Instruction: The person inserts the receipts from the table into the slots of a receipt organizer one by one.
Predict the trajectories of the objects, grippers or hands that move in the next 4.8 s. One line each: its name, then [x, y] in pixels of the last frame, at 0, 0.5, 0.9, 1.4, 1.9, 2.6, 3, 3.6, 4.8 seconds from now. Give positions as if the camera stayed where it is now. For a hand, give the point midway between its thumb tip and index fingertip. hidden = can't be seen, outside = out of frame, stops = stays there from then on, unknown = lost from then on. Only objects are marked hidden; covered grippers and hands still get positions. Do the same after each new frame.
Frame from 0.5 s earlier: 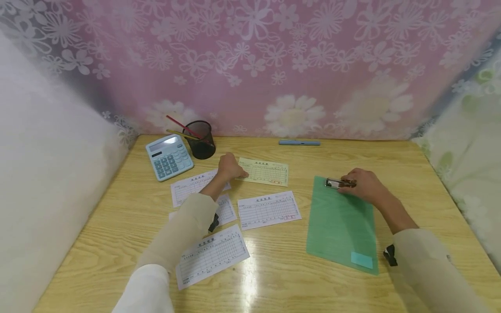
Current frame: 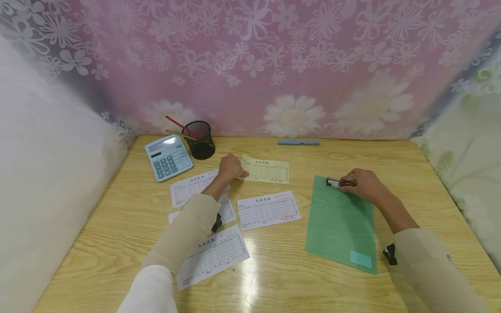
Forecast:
yellow receipt: [264, 170] [262, 157] [284, 160] [322, 190] [331, 203] [340, 202] [338, 198] [340, 196] [342, 197]
left hand: [249, 172] [253, 161] [269, 159] [304, 186] [308, 199] [319, 201] [317, 197] [320, 194] [300, 191]

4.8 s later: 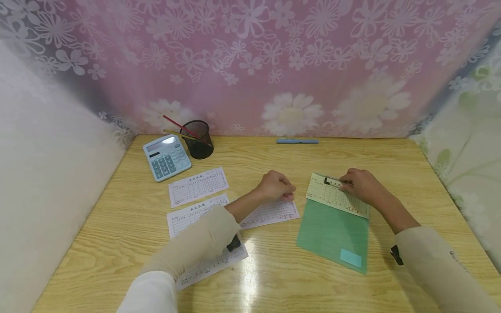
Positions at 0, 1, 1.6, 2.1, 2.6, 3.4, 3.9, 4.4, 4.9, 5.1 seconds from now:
white receipt: [198, 187] [198, 187] [198, 186] [200, 186] [203, 175] [294, 185] [323, 201] [337, 203] [340, 201] [340, 200]
left hand: [299, 190] [193, 182] [179, 192] [184, 195] [188, 181] [272, 183] [303, 197] [315, 200] stops

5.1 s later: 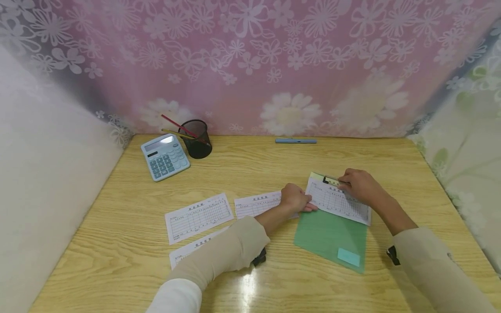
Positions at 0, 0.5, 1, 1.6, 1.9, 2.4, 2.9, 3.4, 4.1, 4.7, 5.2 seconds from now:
white receipt with red writing: [257, 204] [257, 204] [257, 204] [257, 204] [257, 204] [257, 204] [266, 208] [271, 197] [267, 193] [289, 188] [322, 206]
left hand: [316, 199] [317, 194] [318, 192] [310, 192] [288, 189] [250, 194] [250, 206] [256, 194] [251, 190] [268, 182] [303, 199]

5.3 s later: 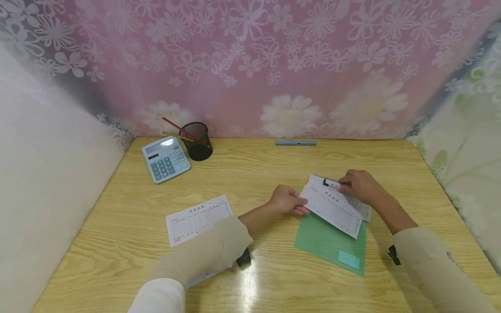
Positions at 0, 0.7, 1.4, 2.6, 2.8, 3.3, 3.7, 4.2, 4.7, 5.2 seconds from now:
white receipt with red writing: [331, 210] [339, 204] [339, 200] stops
white receipt: [199, 219] [199, 219] [199, 219] [199, 219] [199, 219] [199, 219] [199, 219] [202, 218] [200, 216] [192, 203]
left hand: [309, 202] [320, 201] [320, 201] [321, 199] [315, 198] [249, 190] [196, 196] [181, 218] [182, 226] [179, 208]

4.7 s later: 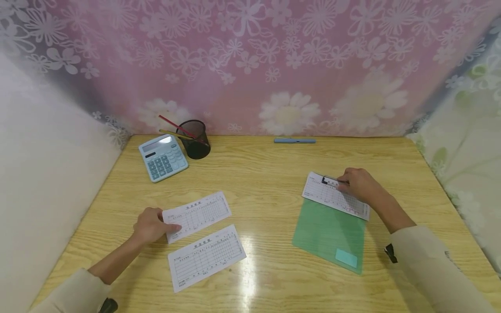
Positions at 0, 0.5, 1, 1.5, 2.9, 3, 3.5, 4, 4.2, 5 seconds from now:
white receipt: [197, 217] [189, 203] [195, 187] [256, 178] [337, 206] [337, 205] [339, 202] [339, 198] stops
left hand: [179, 225] [176, 207] [180, 192] [236, 179] [313, 202] [313, 201] [314, 199] [316, 196] [316, 196] [313, 192]

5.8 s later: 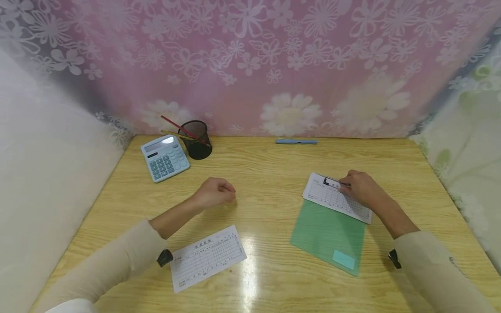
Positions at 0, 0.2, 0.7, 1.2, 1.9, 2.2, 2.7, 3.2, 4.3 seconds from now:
white receipt: [208, 257] [208, 257] [208, 257] [208, 258] [208, 257] [209, 258] [210, 248] [215, 225] [303, 198]
left hand: [240, 194] [217, 205] [191, 234] [188, 255] [188, 261] [189, 259] [194, 243] [199, 231] [278, 193]

